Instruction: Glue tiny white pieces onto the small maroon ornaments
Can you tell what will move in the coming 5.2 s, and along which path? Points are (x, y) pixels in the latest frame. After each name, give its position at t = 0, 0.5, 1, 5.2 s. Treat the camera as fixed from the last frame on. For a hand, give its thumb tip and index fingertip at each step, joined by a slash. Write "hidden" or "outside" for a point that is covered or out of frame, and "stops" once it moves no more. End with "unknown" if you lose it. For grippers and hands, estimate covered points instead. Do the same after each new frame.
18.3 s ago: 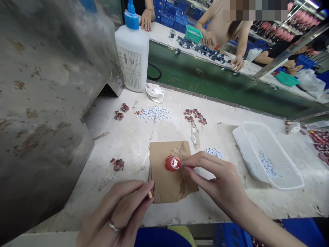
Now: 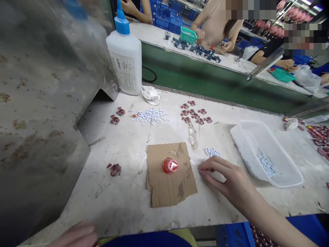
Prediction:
tiny white piece: hidden (177, 167) (180, 182) hidden
right hand: (203, 171)/(200, 173) (186, 168)/(177, 170) (186, 184)/(183, 188) (183, 205)/(176, 208)

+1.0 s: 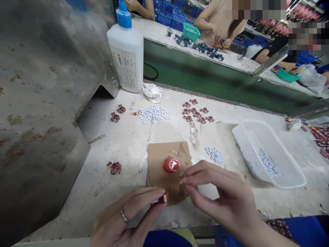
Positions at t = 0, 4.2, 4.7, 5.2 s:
small maroon ornament: (162, 199) hidden (169, 203) (186, 164)
right hand: (188, 184)/(185, 188) (184, 205)/(178, 209) (183, 210)/(172, 206) (191, 160)/(187, 155)

